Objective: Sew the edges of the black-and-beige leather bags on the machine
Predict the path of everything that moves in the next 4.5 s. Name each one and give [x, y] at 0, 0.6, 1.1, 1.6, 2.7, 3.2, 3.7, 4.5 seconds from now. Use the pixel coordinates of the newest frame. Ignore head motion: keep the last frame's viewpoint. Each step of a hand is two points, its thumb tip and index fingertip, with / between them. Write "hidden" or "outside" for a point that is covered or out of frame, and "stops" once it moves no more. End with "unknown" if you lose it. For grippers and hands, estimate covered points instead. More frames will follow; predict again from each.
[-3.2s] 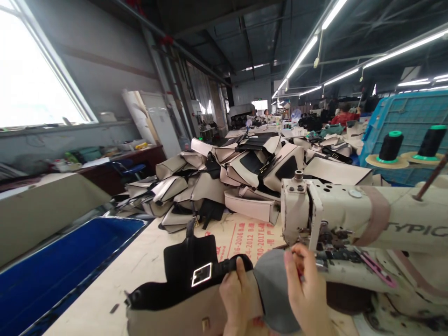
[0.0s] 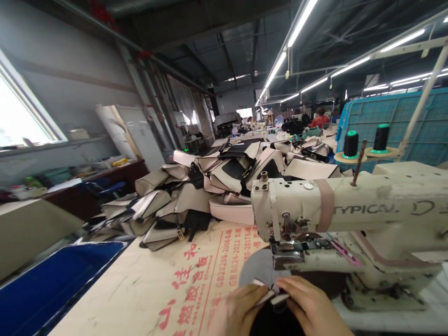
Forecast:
black-and-beige leather bag with buckle: [272, 315] [277, 324] [282, 328] [278, 324] [254, 284] [228, 291] stops
left hand: [264, 306]/[276, 293] [268, 300]/[269, 305] [263, 314]/[282, 298] [267, 293]/[279, 291] unknown
right hand: [293, 305]/[275, 290] [288, 312]/[285, 316] [290, 309]/[291, 317] [289, 296]/[279, 298] [277, 263]/[271, 267] [274, 262]/[272, 265] unknown

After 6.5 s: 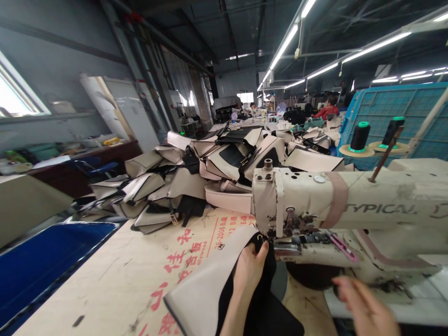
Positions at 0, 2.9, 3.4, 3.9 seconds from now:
black-and-beige leather bag with buckle: [225, 287] [208, 298] [204, 308] [187, 330]
left hand: [266, 243]/[258, 261] [222, 299]/[221, 287] [230, 301]/[227, 288] outside/[211, 324]

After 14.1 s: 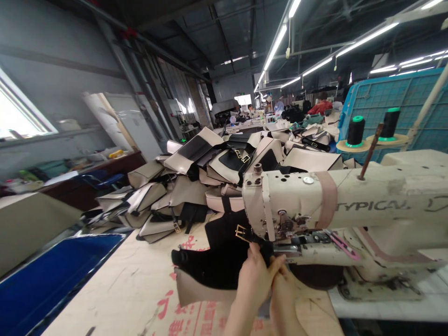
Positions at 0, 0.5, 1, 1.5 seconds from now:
left hand: [275, 261]/[259, 252] [262, 244]/[267, 255] [265, 245]/[268, 255] [262, 243]/[265, 252]

